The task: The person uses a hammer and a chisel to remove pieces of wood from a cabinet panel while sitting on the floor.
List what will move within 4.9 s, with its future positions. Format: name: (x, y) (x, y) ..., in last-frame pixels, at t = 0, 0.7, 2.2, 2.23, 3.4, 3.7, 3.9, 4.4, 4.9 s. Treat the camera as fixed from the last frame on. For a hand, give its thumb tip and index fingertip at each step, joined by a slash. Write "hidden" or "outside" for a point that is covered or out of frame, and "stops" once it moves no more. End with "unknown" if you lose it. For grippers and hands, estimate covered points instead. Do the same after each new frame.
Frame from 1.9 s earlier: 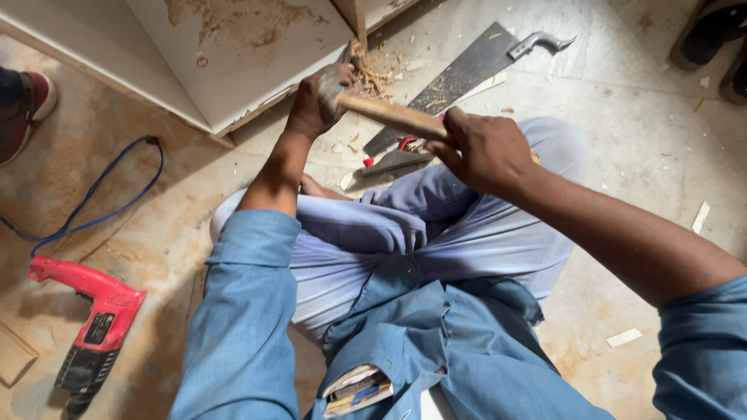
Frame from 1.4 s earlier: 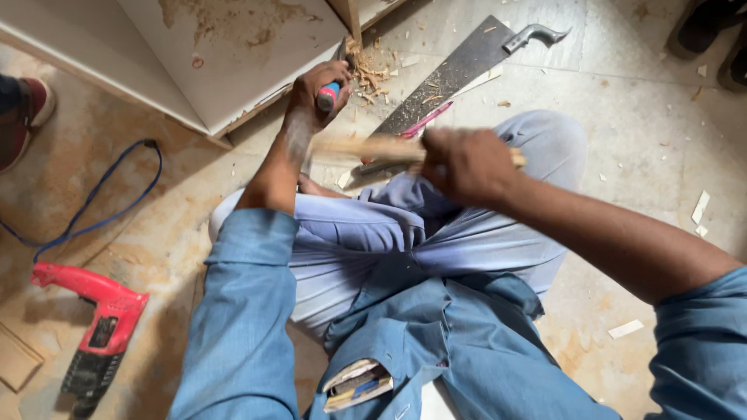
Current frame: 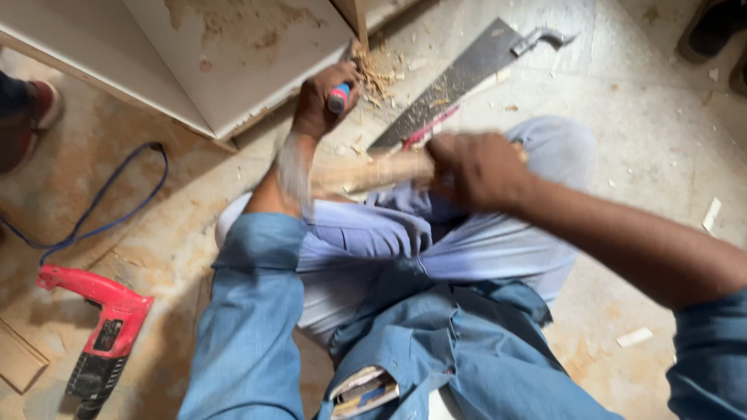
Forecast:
wooden-handled hammer: (385, 170) (418, 121) (382, 182) (387, 207) (415, 97) (426, 101) (424, 107) (398, 187) (402, 176)
chisel with blue and red handle: (343, 86) (347, 76) (342, 85) (342, 83) (336, 87) (316, 60) (329, 81) (344, 108) (344, 109)
left hand: (360, 89)/(352, 83) (357, 92)/(353, 88) (354, 89)/(351, 83) (354, 88)/(350, 82) (352, 79)/(349, 76) (319, 55)/(318, 52) (344, 85)/(343, 79) (354, 107)/(352, 100) (355, 110)/(351, 101)
right hand: (426, 183)/(441, 161) (427, 153)/(451, 140) (416, 186)/(440, 163) (416, 196)/(436, 170) (429, 124)/(454, 122) (443, 130)/(468, 136) (441, 137)/(467, 138) (433, 195)/(449, 167) (426, 182)/(444, 167)

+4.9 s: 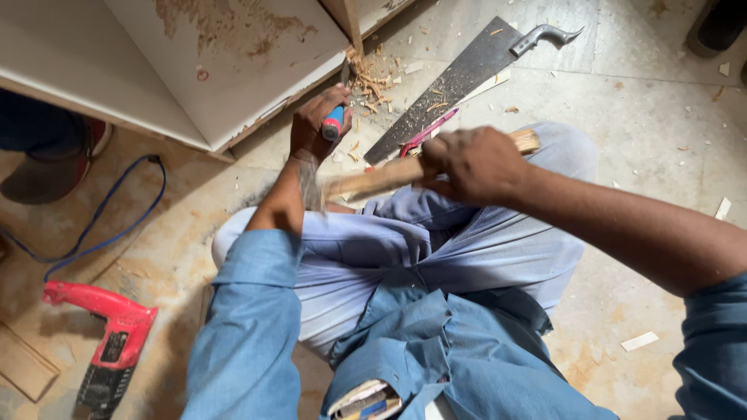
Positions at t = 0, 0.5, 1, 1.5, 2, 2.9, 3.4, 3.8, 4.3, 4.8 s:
wooden-handled hammer: (397, 175) (392, 199) (391, 237) (400, 174) (407, 141) (420, 97) (408, 141) (407, 151) (402, 165) (381, 235)
left hand: (349, 110)/(344, 102) (350, 109)/(345, 99) (351, 109)/(346, 98) (350, 110)/(346, 96) (350, 107)/(346, 94) (349, 107)/(342, 84) (352, 105)/(347, 91) stops
right hand: (421, 180)/(438, 164) (417, 201)/(436, 179) (418, 218)/(429, 188) (419, 182)/(435, 170) (419, 166)/(444, 155) (437, 133)/(460, 123) (420, 169)/(448, 155) (418, 173)/(447, 160) (419, 183)/(444, 163) (408, 226)/(423, 190)

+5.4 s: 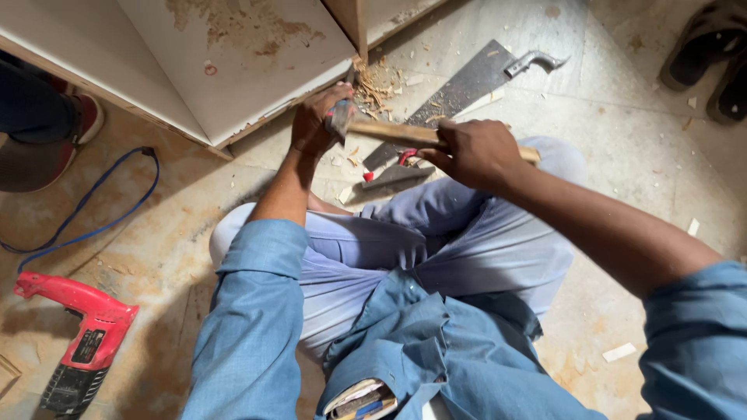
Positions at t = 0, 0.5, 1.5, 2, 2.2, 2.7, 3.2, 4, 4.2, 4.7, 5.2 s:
wooden-handled hammer: (414, 136) (402, 158) (383, 226) (391, 213) (391, 170) (389, 210) (387, 240) (382, 205) (409, 146) (407, 154) (401, 157)
right hand: (418, 161)/(446, 151) (408, 181)/(433, 168) (407, 222)/(423, 194) (404, 211)/(423, 182) (402, 193)/(426, 178) (406, 218)/(429, 189) (409, 230)/(425, 200) (404, 213)/(427, 180) (422, 181)/(434, 170) (416, 173)/(442, 159) (409, 179)/(435, 167)

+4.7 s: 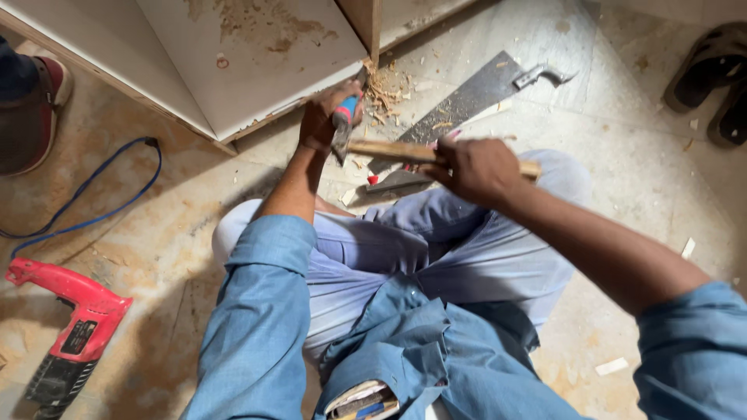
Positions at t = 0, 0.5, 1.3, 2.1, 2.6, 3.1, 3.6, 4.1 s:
wooden-handled hammer: (414, 154) (409, 157) (412, 139) (402, 171) (410, 155) (469, 132) (455, 138) (457, 139)
chisel with blue and red handle: (350, 103) (353, 103) (348, 94) (350, 100) (316, 62) (343, 46) (363, 47) (363, 70)
left hand: (363, 106)/(361, 89) (363, 105)/(361, 89) (360, 100)/(358, 88) (360, 102)/(357, 87) (311, 46)/(311, 50) (352, 48)/(335, 25) (376, 54)/(356, 33) (374, 51)/(351, 33)
right hand: (423, 173)/(449, 161) (415, 179)/(441, 168) (428, 165)/(440, 161) (411, 199)/(434, 175) (429, 175)/(440, 186) (463, 151)/(460, 166) (448, 160)/(450, 171) (449, 160)/(450, 171)

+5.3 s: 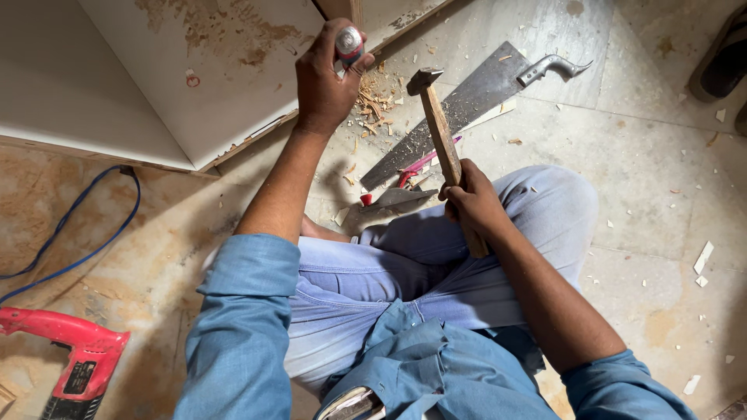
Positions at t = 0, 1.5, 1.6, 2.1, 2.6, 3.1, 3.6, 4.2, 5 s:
wooden-handled hammer: (446, 149) (455, 45) (416, 61) (441, 47) (481, 43) (497, 48) (484, 38) (436, 50) (429, 48)
chisel with blue and red handle: (351, 51) (340, 47) (342, 45) (338, 43) (336, 45) (336, 46) (335, 47) (333, 46) (332, 52)
left hand: (376, 54)/(353, 29) (363, 49)/(343, 30) (362, 47)/(341, 26) (361, 43)/(344, 32) (358, 45)/(341, 33) (356, 44)/(342, 33) (354, 45)/(338, 31) (351, 43)/(337, 31) (350, 52)/(338, 40)
right hand: (449, 189)/(450, 178) (443, 101)/(461, 84) (439, 108)/(453, 91) (432, 91)/(447, 91) (446, 88)/(461, 64) (448, 90)/(455, 85) (441, 71)/(456, 58) (428, 80)/(441, 74) (444, 88)/(467, 86)

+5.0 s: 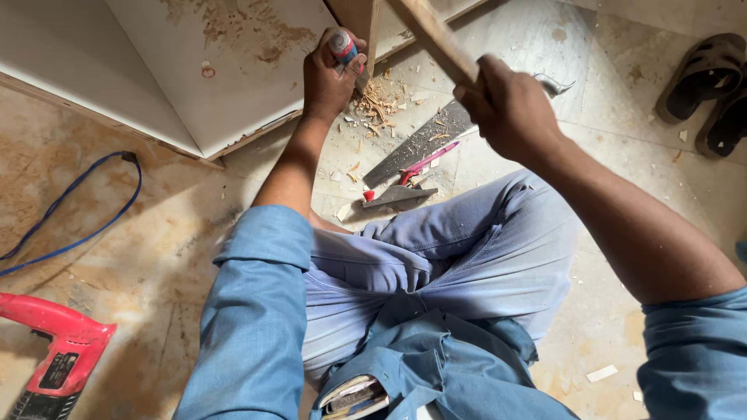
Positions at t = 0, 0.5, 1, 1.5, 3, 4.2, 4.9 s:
wooden-handled hammer: (446, 51) (414, 71) (411, 65) (423, 72) (437, 61) (414, 78) (417, 95)
right hand: (458, 89)/(479, 89) (440, 106)/(463, 106) (440, 102)/(465, 103) (450, 106)/(473, 106) (445, 97)/(458, 91) (436, 106)/(457, 105) (442, 133)/(455, 132)

